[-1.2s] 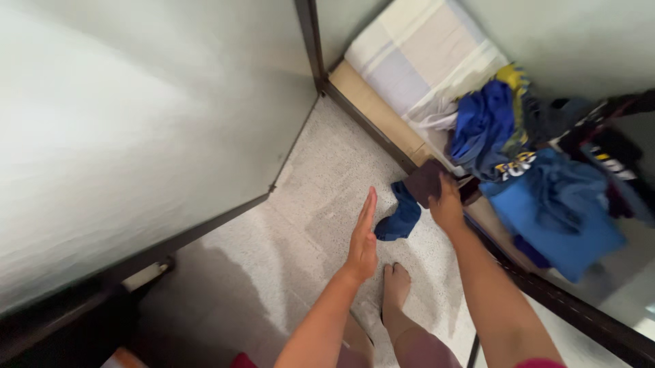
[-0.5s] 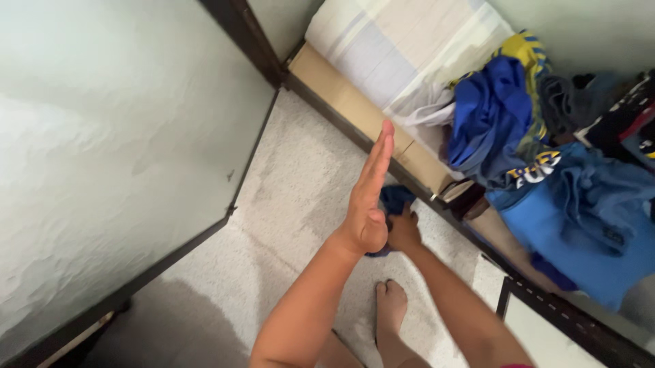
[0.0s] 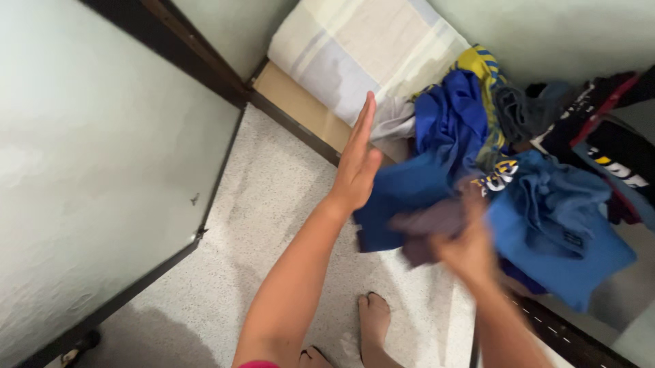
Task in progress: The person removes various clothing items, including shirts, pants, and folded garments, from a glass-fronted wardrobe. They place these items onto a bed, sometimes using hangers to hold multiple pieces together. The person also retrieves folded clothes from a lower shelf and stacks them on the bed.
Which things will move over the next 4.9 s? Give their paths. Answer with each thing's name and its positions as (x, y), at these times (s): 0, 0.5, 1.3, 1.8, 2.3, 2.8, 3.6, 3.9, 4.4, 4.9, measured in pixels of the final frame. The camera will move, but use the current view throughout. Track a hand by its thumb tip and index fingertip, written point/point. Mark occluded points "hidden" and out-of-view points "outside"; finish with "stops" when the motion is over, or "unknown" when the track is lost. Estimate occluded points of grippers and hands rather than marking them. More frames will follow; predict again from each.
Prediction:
bundle of blue, mauve and yellow clothes: (414, 213) (431, 135) (419, 271) outside outside outside outside outside outside outside
left hand: (382, 152)/(373, 100) (427, 140)/(416, 127) (391, 316)/(396, 270) outside unknown
right hand: (438, 229)/(458, 188) (447, 125)/(463, 109) (442, 304)/(452, 285) outside outside unknown

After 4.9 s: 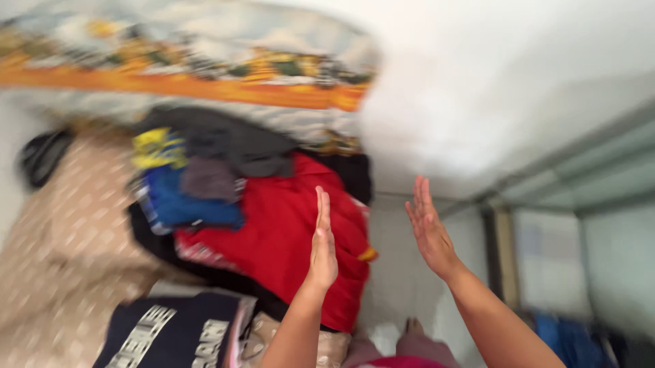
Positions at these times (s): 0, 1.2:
left hand: (319, 229)/(324, 192) (630, 334)/(654, 324)
right hand: (428, 214)/(424, 180) outside

